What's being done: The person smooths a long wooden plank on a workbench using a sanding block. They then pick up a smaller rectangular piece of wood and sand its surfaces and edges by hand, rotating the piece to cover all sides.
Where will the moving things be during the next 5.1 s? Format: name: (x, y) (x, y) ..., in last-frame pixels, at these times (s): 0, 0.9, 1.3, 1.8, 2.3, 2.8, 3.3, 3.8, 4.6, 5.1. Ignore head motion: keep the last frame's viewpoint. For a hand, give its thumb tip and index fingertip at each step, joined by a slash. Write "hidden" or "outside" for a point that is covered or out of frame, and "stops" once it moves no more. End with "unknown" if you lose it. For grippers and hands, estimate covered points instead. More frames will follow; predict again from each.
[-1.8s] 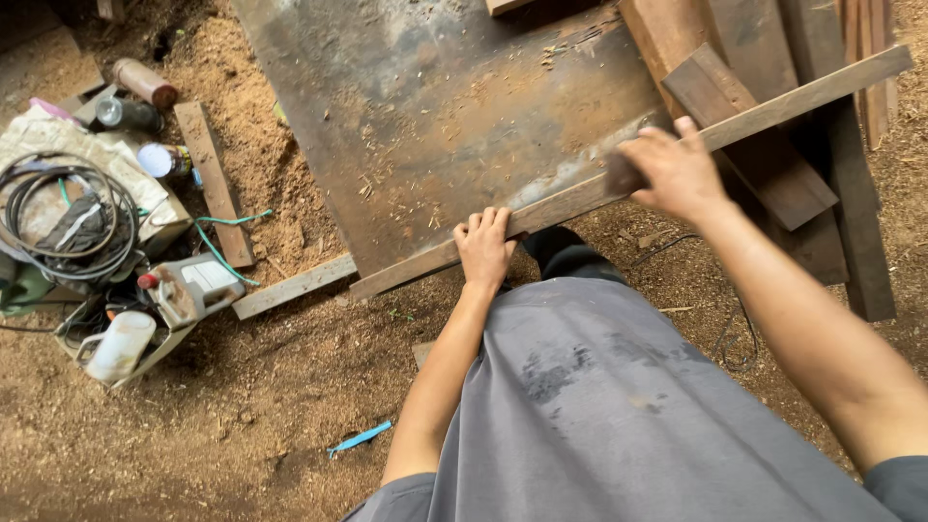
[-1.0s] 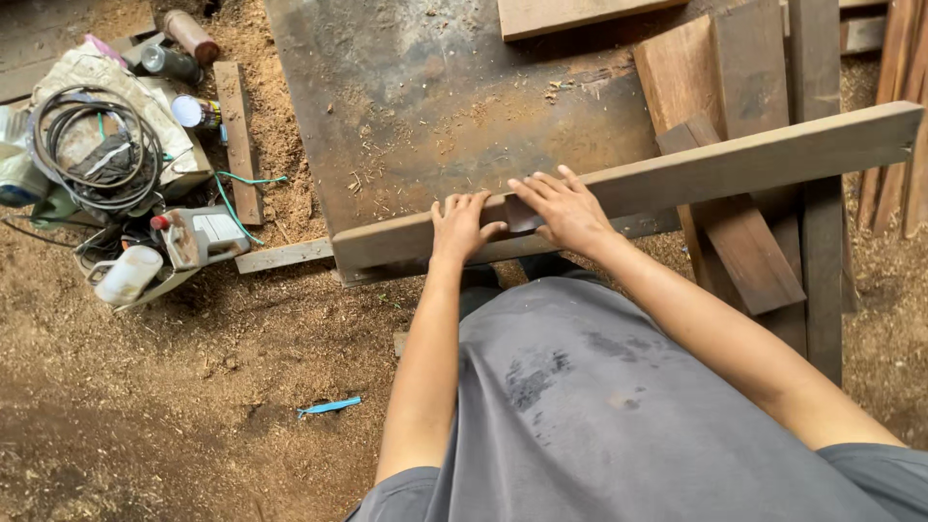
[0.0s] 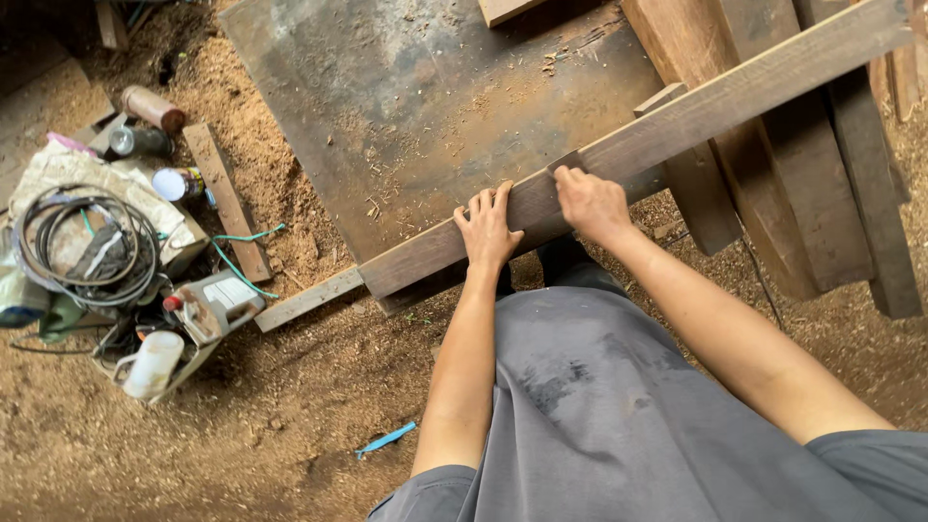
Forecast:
long wooden plank: (638, 148) (574, 177) (577, 171) (585, 169) (582, 175) (582, 179) (588, 167) (585, 171) (603, 164) (578, 180)
dark brown sandpaper piece: (567, 167) (582, 153) (546, 173) (560, 165) (617, 141) (629, 129) (653, 112) (657, 111) (581, 151) (503, 197)
left hand: (521, 236)/(505, 183) (473, 253)/(458, 206) (478, 251)/(464, 202) (489, 244)/(476, 190) (490, 238)/(480, 192) (496, 242)/(486, 195) (547, 216)/(542, 156) (548, 214)/(543, 160) (514, 250)/(490, 193) (484, 259)/(456, 208)
right hand: (558, 184)/(563, 182) (566, 167)/(573, 165) (540, 186)/(548, 181) (559, 174)/(563, 169) (619, 141)/(620, 150) (633, 134)/(633, 137) (654, 115)/(657, 118) (671, 109)/(673, 113) (587, 160)/(587, 157) (512, 206)/(508, 203)

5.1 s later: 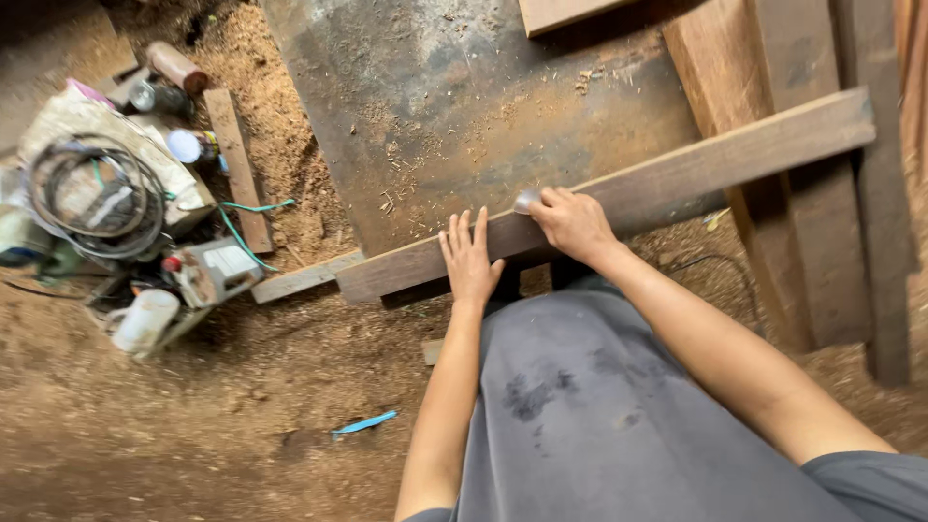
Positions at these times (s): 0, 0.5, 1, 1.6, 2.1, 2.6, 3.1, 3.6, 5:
long wooden plank: (612, 199) (605, 208) (617, 203) (799, 286) outside outside outside (918, 147) (918, 147)
dark brown sandpaper piece: (529, 202) (524, 162) (564, 166) stops
short rectangular wood block: (573, 10) (573, 10) (573, 10) (573, 10) (573, 10) (573, 10) (573, 10) (573, 10) (675, 8)
left hand: (501, 263)/(481, 208) (477, 262)/(478, 212) (484, 265)/(480, 216) (612, 220)/(665, 180) outside outside (919, 121)/outside (882, 127)/outside (622, 23)/outside
right hand: (539, 216)/(535, 212) (521, 183)/(515, 167) (569, 241)/(544, 193) (719, 278)/(755, 214) outside outside (907, 228)/outside (870, 178)/outside (683, 8)/outside

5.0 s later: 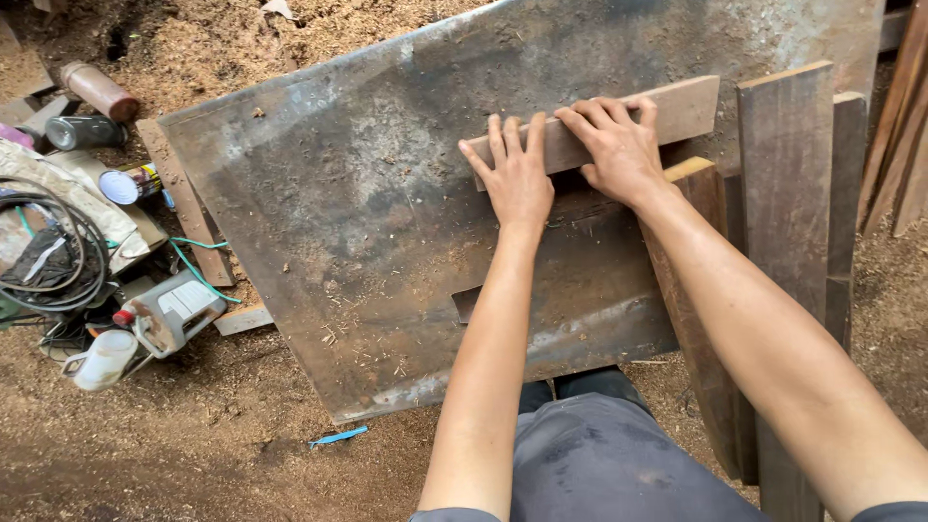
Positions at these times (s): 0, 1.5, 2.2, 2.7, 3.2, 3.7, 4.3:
dark brown sandpaper piece: (468, 304) (468, 304) (491, 402) outside outside outside outside
short rectangular wood block: (594, 132) (483, 434) (477, 460) (467, 475) (461, 492) (458, 465) (449, 476)
left hand: (530, 167)/(535, 113) (496, 462)/(479, 436) (497, 502)/(482, 487) (499, 521)/(479, 508) outside/(478, 508) (486, 512)/(469, 494) outside/(460, 514)
right hand: (586, 167)/(560, 112) (498, 336)/(491, 290) (495, 416)/(471, 407) outside outside outside outside

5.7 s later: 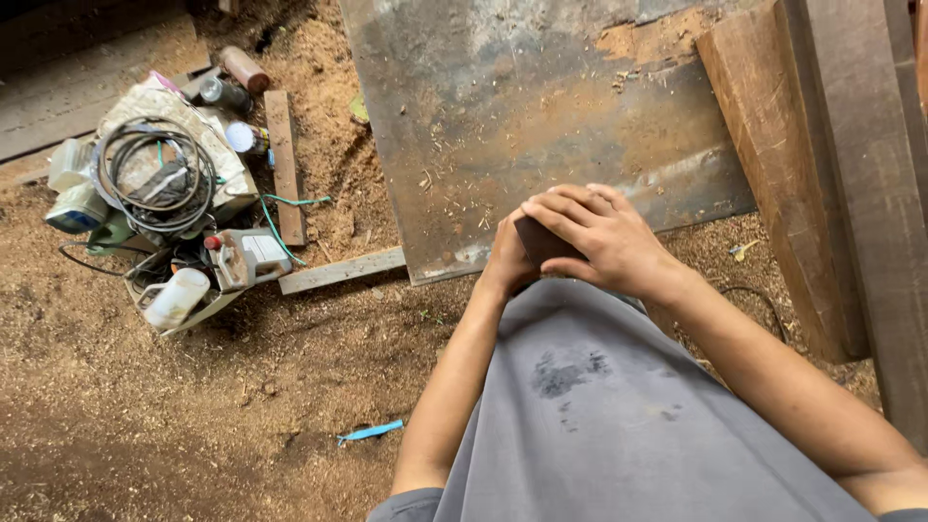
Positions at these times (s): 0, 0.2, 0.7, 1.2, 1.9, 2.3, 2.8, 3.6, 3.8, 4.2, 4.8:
dark brown sandpaper piece: (545, 239) (580, 228) (562, 228) (585, 204) (578, 208) (575, 206) (582, 185) (572, 186) (565, 144) stops
short rectangular wood block: (529, 239) (553, 237) (541, 232) (551, 210) (560, 218) (561, 215) (565, 216) (540, 201) (531, 204) (529, 204) (560, 195)
left hand: (567, 251)/(557, 211) (568, 244)/(563, 211) (577, 234)/(569, 209) (570, 225)/(542, 168) (591, 240)/(580, 183) (584, 238)/(577, 176) (604, 218)/(579, 177) (589, 203)/(577, 173) (592, 200)/(566, 175) (588, 212)/(561, 177) (583, 214)/(553, 162)
right hand: (548, 274)/(535, 205) (573, 264)/(556, 194) (560, 258)/(553, 189) (562, 234)/(567, 200) (589, 231)/(565, 211) (568, 214)/(566, 206) (566, 205)/(574, 200) (557, 196)/(565, 196) (554, 167)/(562, 170) (551, 166)/(561, 170) (570, 151)/(575, 152)

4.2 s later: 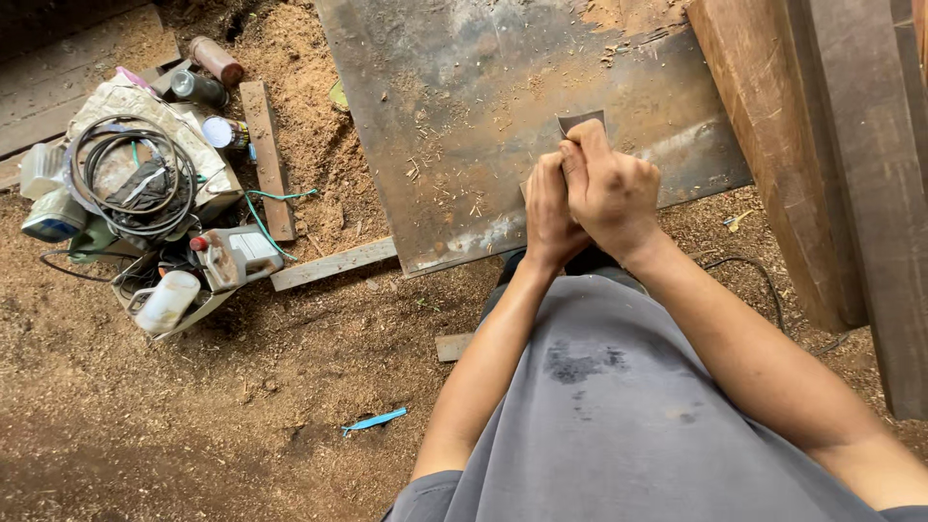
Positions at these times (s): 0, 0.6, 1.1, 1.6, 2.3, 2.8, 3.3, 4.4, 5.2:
dark brown sandpaper piece: (581, 129) (585, 126) (587, 101) (601, 108) (587, 236) (560, 207) (595, 229) (580, 242) (557, 209)
short rectangular wood block: (539, 191) (573, 180) (582, 180) (586, 197) (557, 225) (537, 226) (504, 225) (549, 237) (550, 243)
left hand: (601, 195)/(571, 161) (598, 198)/(564, 145) (608, 201)/(578, 147) (610, 212)/(583, 164) (591, 240)/(536, 192) (579, 228)/(524, 189) (533, 231)/(485, 190) (579, 258)/(544, 205) (568, 269)/(539, 207)
right hand: (565, 151)/(575, 154) (586, 134)/(591, 134) (601, 114)/(609, 114) (608, 112)/(616, 118) (592, 262)/(565, 236) (558, 226)/(544, 203) (611, 236)/(595, 221) (574, 275)/(555, 257) (560, 234)/(554, 223)

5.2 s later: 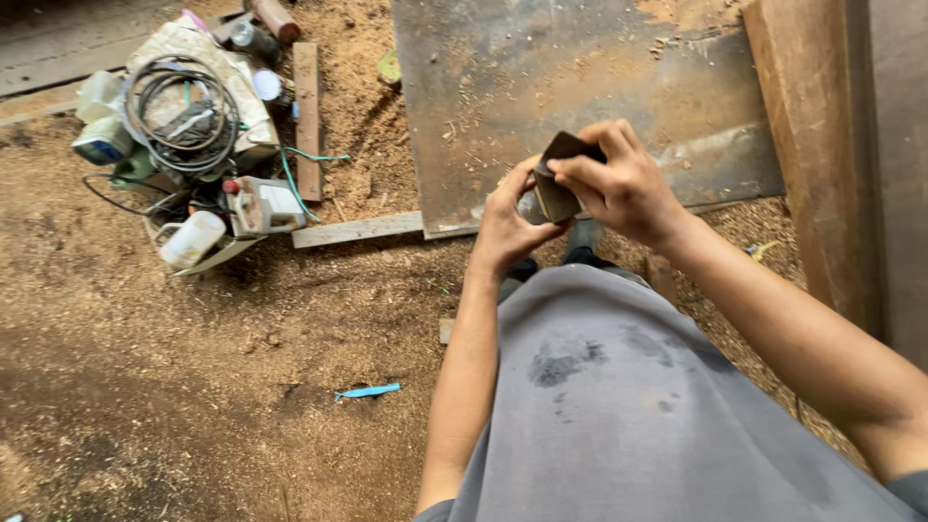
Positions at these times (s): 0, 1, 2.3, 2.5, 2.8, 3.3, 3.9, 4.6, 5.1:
dark brown sandpaper piece: (567, 155) (570, 177) (550, 160) (546, 182) (553, 179) (551, 177) (582, 128) (588, 165) (594, 172)
short rectangular wood block: (555, 194) (564, 207) (550, 202) (541, 197) (551, 194) (574, 167) (566, 188) (561, 178) (567, 184)
left hand: (569, 223)/(551, 157) (596, 230)/(573, 168) (578, 225)/(558, 171) (576, 217)/(559, 152) (583, 204)/(573, 149) (595, 211)/(584, 156) (595, 216)/(569, 151) (594, 198)/(566, 140) (598, 192)/(577, 138)
right hand: (566, 181)/(561, 169) (567, 202)/(568, 187) (559, 191)/(567, 181) (543, 207)/(563, 208) (555, 206)/(559, 206) (547, 202)/(560, 204) (572, 147)/(581, 149) (575, 185)/(586, 189) (577, 192)/(591, 200)

